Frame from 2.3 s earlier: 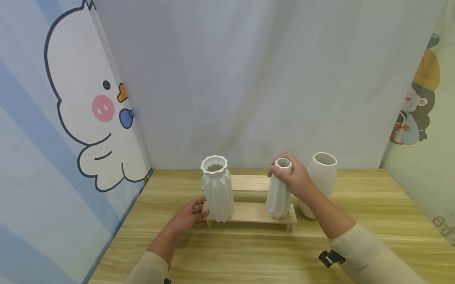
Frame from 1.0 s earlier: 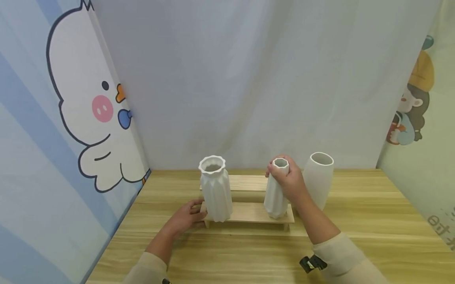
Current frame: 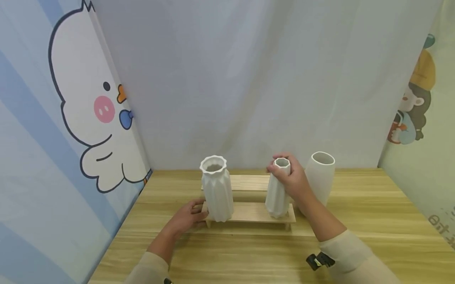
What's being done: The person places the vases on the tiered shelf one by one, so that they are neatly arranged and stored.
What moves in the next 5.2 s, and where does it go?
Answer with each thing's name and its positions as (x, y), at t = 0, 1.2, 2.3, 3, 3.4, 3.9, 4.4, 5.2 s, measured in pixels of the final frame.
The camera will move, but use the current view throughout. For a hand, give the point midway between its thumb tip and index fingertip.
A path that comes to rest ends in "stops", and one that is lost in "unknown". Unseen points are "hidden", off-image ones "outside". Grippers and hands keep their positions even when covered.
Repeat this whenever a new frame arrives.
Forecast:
right hand: (267, 161) (314, 141) (307, 155) stops

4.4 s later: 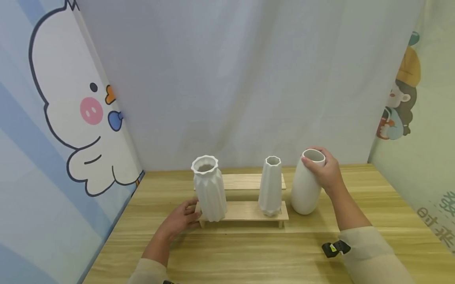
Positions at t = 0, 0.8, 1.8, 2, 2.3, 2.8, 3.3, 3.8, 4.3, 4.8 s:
tall smooth white vase: (306, 183) (307, 184) (311, 179) (312, 177) (313, 174) (315, 171) (315, 168) (315, 162) (314, 158) (312, 154)
right hand: (299, 153) (300, 152) (305, 147) (306, 145) (307, 143) (309, 140) (309, 135) (309, 130) (308, 125) (305, 121)

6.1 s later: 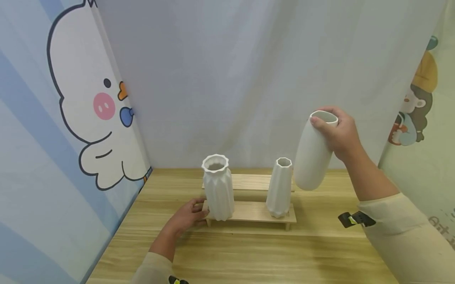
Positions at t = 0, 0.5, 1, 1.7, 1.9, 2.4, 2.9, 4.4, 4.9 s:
tall smooth white vase: (314, 151) (309, 151) (305, 151) (301, 150) (299, 150) (295, 150) (294, 150) (286, 149) (284, 149)
right hand: (306, 118) (301, 118) (296, 119) (292, 118) (290, 118) (287, 119) (284, 118) (277, 117) (274, 118)

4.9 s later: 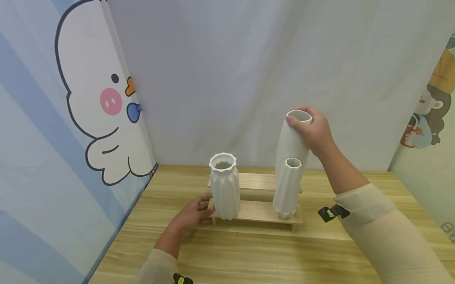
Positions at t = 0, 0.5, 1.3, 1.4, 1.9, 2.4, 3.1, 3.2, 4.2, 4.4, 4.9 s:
left hand: (211, 200) (211, 200) (210, 200) (210, 200) (211, 200) (211, 200) (212, 199) (212, 199) (211, 199) (212, 199) (207, 191)
right hand: (284, 117) (281, 118) (277, 119) (277, 119) (278, 119) (278, 118) (279, 118) (278, 118) (278, 118) (279, 117) (288, 108)

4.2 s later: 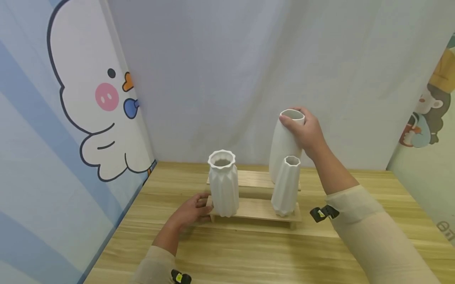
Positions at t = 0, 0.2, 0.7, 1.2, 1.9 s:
left hand: (210, 197) (210, 197) (205, 189) (193, 173) (181, 163)
right hand: (278, 116) (278, 115) (288, 105) (308, 98) (343, 111)

